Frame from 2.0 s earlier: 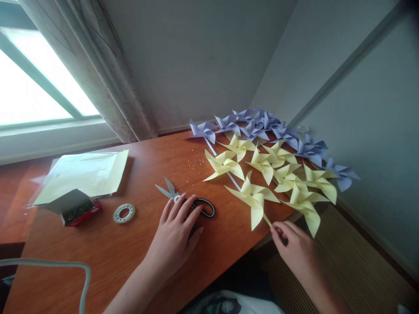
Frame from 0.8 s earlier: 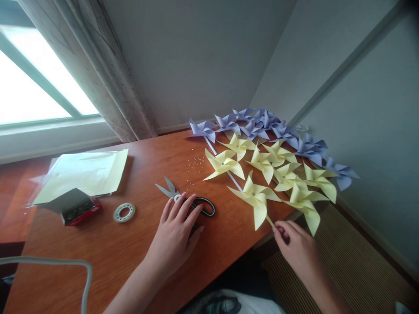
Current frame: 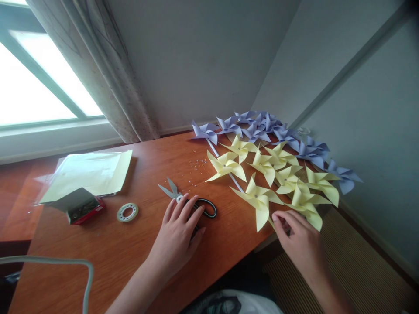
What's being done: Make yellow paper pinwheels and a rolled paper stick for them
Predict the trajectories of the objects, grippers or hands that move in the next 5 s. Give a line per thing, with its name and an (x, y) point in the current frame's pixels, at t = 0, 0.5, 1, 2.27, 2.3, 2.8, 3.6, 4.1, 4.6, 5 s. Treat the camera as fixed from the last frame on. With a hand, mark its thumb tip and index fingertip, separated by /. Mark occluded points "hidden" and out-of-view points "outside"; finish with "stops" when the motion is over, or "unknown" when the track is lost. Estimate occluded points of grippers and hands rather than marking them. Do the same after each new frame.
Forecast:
right hand: (275, 218)/(272, 218) (214, 209)/(208, 207) (223, 173)/(223, 165) (277, 224)/(279, 222) (277, 224)/(278, 223) (271, 224)/(274, 227) (271, 219)/(273, 222) (269, 221)/(271, 225) (271, 220)/(271, 220) (270, 217)/(268, 215)

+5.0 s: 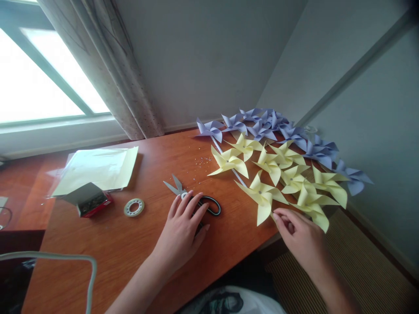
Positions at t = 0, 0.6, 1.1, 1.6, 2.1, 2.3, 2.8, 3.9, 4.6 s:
black-handled scissors: (185, 195) (186, 200) (194, 184) (194, 184) (194, 184) (194, 184) (194, 184) (190, 183) (163, 211)
left hand: (203, 223)/(210, 205) (164, 221)/(169, 207) (147, 224)/(151, 214) (129, 188)/(125, 185) (131, 183)/(127, 186) (131, 184)/(126, 185) (124, 182)/(123, 187) (184, 198)/(185, 190) (161, 231)/(160, 213)
right hand: (276, 216)/(273, 215) (194, 217)/(189, 204) (204, 196)/(199, 188) (185, 237)/(173, 239) (184, 235)/(174, 237) (185, 235)/(175, 236) (185, 233)/(174, 236) (199, 219)/(196, 208) (197, 253)/(182, 256)

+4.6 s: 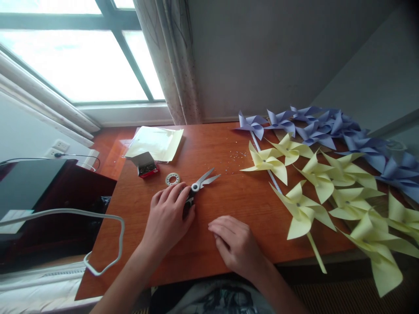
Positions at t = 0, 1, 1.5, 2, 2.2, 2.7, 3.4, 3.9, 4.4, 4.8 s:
black-handled scissors: (194, 188) (168, 190) stops
left hand: (191, 205)/(193, 189) (175, 172)/(173, 169) (167, 154)/(167, 158) (166, 148)/(160, 152) (165, 149)/(162, 153) (165, 156)/(164, 159) (166, 155)/(167, 157) (164, 154)/(163, 157) stops
right hand: (218, 235)/(205, 232) (219, 230)/(208, 229) (219, 229)/(209, 229) (219, 227)/(209, 227) (216, 223)/(207, 220) (170, 166)/(175, 162) (171, 158)/(171, 161) (175, 159)/(174, 161) (172, 157)/(169, 157) (175, 156)/(173, 159)

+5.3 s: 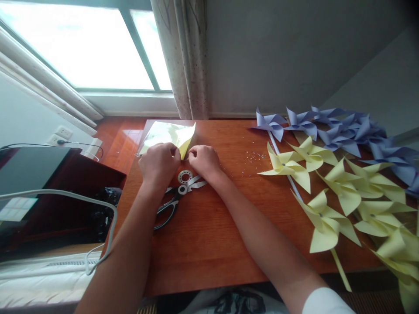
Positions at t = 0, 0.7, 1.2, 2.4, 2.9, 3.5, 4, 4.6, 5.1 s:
left hand: (177, 151)/(175, 154) (180, 153)/(177, 156) (180, 153)/(177, 156) (178, 153)/(174, 157) (178, 154)/(174, 157) (177, 155)/(173, 159) (177, 155)/(174, 159) (178, 155)/(175, 159) (143, 143)/(147, 139)
right hand: (192, 153)/(187, 155) (189, 151)/(187, 153) (193, 150)/(188, 147) (194, 145)/(194, 144) (194, 145)/(195, 142) (193, 146)/(195, 135) (192, 147)/(193, 143) (190, 149)/(192, 152) (187, 147)/(190, 151)

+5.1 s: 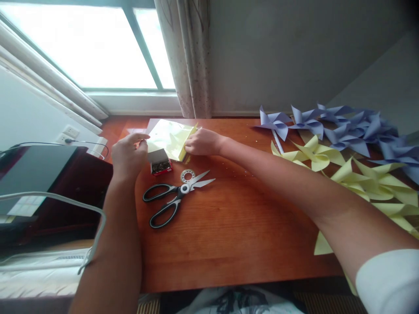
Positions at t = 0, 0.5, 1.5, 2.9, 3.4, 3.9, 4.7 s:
square yellow paper sheet: (183, 140) (181, 141) (181, 140) (186, 141) (186, 141) (196, 143) (250, 219)
right hand: (189, 146)/(193, 150) (189, 146)/(192, 149) (186, 147)/(190, 151) (197, 148)/(200, 152) (194, 152)/(194, 155) (210, 149)/(209, 153) (276, 255)/(264, 250)

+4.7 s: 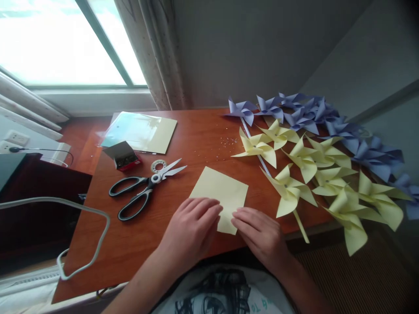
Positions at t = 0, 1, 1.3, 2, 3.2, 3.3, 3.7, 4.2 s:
left hand: (216, 217)/(226, 211) (209, 238)/(218, 236) (206, 240)/(215, 237) (205, 241)/(214, 237) (193, 238)/(203, 235) (193, 239)/(201, 235) (210, 240)/(218, 232) (210, 234)/(216, 234)
right hand: (242, 225)/(230, 222) (229, 236)/(222, 229) (230, 238)/(225, 232) (231, 227)/(226, 225) (232, 227)/(226, 228) (231, 227)/(225, 228) (226, 227)/(221, 231) (222, 229)/(219, 234)

